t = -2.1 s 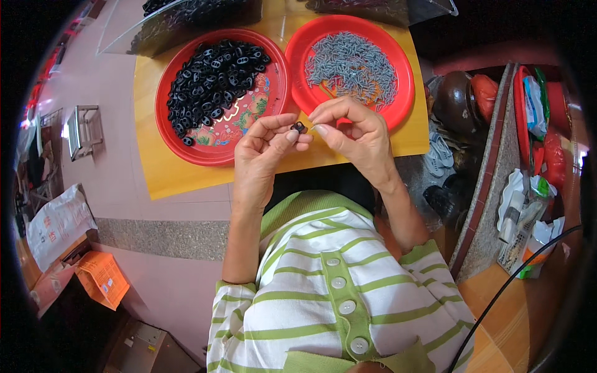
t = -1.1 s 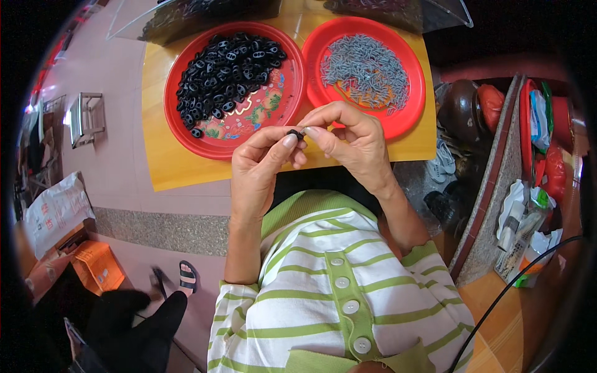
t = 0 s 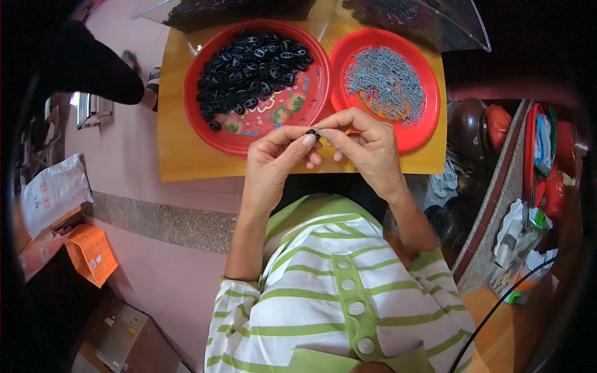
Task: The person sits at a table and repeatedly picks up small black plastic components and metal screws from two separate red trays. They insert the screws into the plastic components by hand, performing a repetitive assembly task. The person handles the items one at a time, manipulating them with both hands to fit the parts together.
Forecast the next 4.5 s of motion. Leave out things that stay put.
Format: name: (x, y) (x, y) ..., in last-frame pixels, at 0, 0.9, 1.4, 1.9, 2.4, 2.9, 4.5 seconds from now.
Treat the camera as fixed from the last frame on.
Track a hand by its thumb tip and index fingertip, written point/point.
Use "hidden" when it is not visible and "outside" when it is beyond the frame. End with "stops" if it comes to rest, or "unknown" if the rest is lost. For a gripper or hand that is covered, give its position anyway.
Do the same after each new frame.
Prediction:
small black plastic insert: (312, 134) (279, 129) (278, 129) (281, 128) (290, 129) (290, 129) (304, 120)
black oval plastic shell: hidden (270, 90) (272, 92) (302, 110) (308, 119) (303, 124) (305, 118)
left hand: (308, 138)/(316, 134) (276, 132)/(283, 128) (275, 132)/(281, 129) (279, 130)/(285, 126) (287, 131)/(292, 128) (292, 134)/(293, 130) (291, 123)/(293, 106)
right hand: (328, 131)/(324, 127) (273, 96)/(275, 86) (281, 97)/(277, 89) (308, 112)/(297, 103) (317, 121)/(305, 106) (313, 126)/(303, 115) (307, 136)/(312, 115)

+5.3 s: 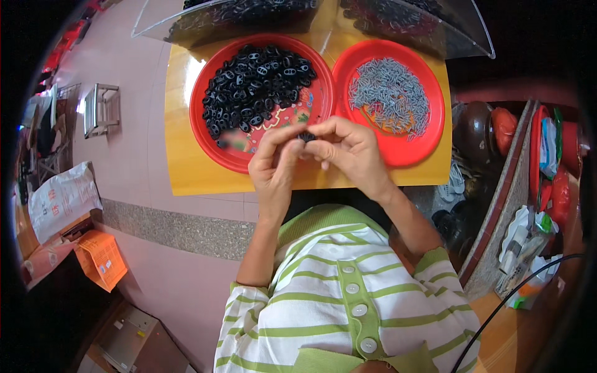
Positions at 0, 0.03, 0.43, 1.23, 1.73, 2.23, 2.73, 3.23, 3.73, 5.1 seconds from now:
small black plastic insert: hidden hidden hidden (286, 103) (295, 125) (290, 134) (294, 137) (295, 137) (294, 138) (274, 137)
small metal screw: hidden hidden hidden hidden hidden (322, 129) (302, 136) (302, 137) hidden hidden
left hand: (292, 142)/(293, 126) (289, 135)/(289, 118) (278, 114)/(275, 105) (283, 106)/(282, 105) (290, 130)/(295, 119) (286, 139)/(289, 131) (290, 142)/(295, 134) (292, 142)/(297, 135) (291, 143)/(298, 136) (271, 141)/(275, 135)
right hand: (315, 143)/(311, 132) (319, 134)/(314, 121) (463, 10)/(470, 1) (369, 130)/(373, 127) (372, 127)/(376, 123) (336, 131)/(331, 126) (313, 136)/(308, 127) (311, 137)/(308, 132) (311, 139)/(308, 135) (275, 108)/(273, 99)

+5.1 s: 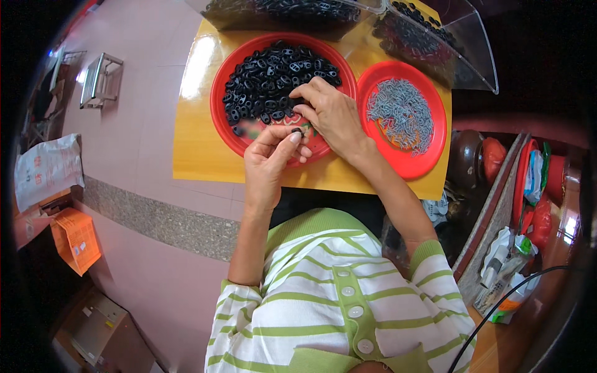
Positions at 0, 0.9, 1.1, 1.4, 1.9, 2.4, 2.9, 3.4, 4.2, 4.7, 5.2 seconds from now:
small black plastic insert: (298, 132) (313, 129) (313, 129) (313, 130) (314, 132) (309, 134) (312, 136) (313, 138) (305, 132) (318, 133) (325, 146)
black oval plastic shell: (294, 102) (330, 124) (332, 125) (333, 126) (329, 130) (328, 135) (325, 136) (321, 137) (306, 131) (318, 132) (325, 145)
left hand: (295, 135)/(298, 130) (311, 131)/(313, 130) unknown
right hand: (299, 105)/(299, 96) (341, 131)/(337, 119) (342, 133)/(339, 119) (340, 134)/(339, 121) (334, 136)/(335, 122) (334, 138)/(333, 124) (334, 139)/(329, 127) (331, 138)/(324, 127) (318, 149)/(324, 127) (326, 146)/(331, 128) (330, 158)/(331, 144)

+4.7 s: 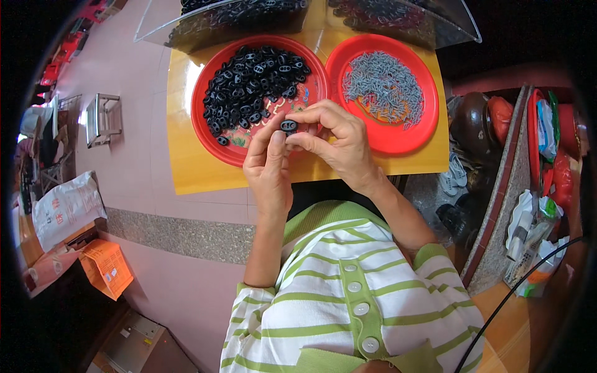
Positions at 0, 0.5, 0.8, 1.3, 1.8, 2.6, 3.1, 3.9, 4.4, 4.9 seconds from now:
small black plastic insert: (288, 127) (295, 138) (298, 144) hidden hidden hidden hidden hidden hidden hidden
black oval plastic shell: (288, 126) (295, 137) (298, 143) hidden hidden hidden hidden hidden hidden hidden
small black plastic insert: hidden hidden hidden (265, 113) (269, 116) (285, 118) (303, 119) (324, 129) (327, 131) (317, 131)
small metal screw: hidden hidden hidden hidden hidden hidden (362, 107) (342, 125) (332, 128) (335, 124)
left hand: (275, 134)/(278, 118) (288, 145)/(288, 136) (291, 150)/(292, 141) (266, 124)/(264, 111) (269, 122)/(264, 113) (283, 122)/(278, 118) (299, 122)/(295, 122) (326, 133)/(328, 124) (322, 129)/(326, 126) (315, 134)/(321, 120)
right hand: (297, 138)/(298, 119) (303, 148)/(302, 134) (303, 152)/(304, 141) (380, 42)/(381, 33) (410, 43)/(411, 37) (365, 106)/(369, 106) (372, 109)/(370, 108) (350, 125)/(347, 119) (340, 135)/(337, 125) (344, 126)/(343, 121)

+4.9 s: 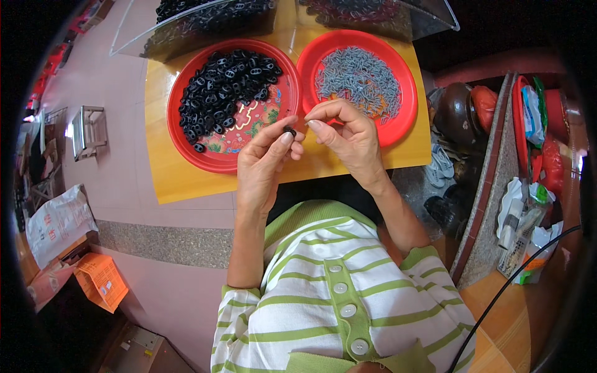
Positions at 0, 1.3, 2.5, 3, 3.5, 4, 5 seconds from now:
small black plastic insert: (289, 131) (283, 137) (258, 149) (258, 149) (256, 147) (250, 136) (258, 132)
small metal screw: (306, 123) (288, 133) hidden hidden hidden hidden hidden
black oval plastic shell: hidden hidden hidden hidden (233, 119) (255, 110) (263, 122)
left hand: (287, 135)/(294, 121) (280, 139)/(287, 135) (256, 151)/(261, 146) (253, 151)/(262, 148) (252, 149)/(259, 145) (244, 139)/(252, 135) (254, 134)/(259, 131)
right hand: (315, 125)/(314, 119) (296, 133)/(292, 130) (238, 127)/(235, 119) (235, 129)/(238, 114) (242, 116)/(244, 114) (261, 108)/(254, 105) (274, 123)/(265, 115)

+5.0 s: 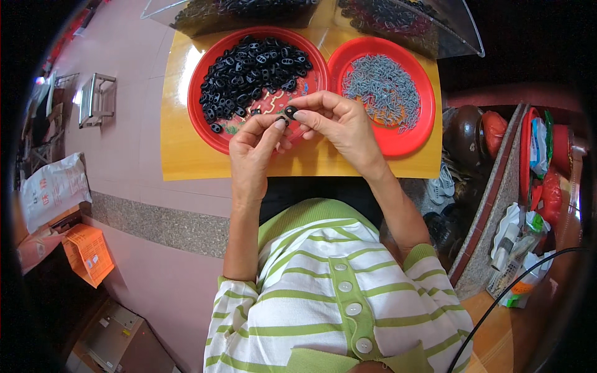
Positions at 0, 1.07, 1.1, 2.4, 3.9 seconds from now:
small black plastic insert: (283, 121) (283, 120) (283, 120) (287, 116) (294, 131)
black oval plastic shell: (291, 112) (287, 114) (287, 114) (289, 114) (295, 129)
left hand: (279, 122)/(283, 120) (279, 123)/(286, 114) (279, 123)/(286, 114) (278, 117)/(289, 114) (285, 134)/(283, 120)
right hand: (302, 114)/(293, 105) (299, 116)/(291, 108) (299, 116)/(291, 108) (299, 123)/(296, 105) (299, 142)/(298, 126)

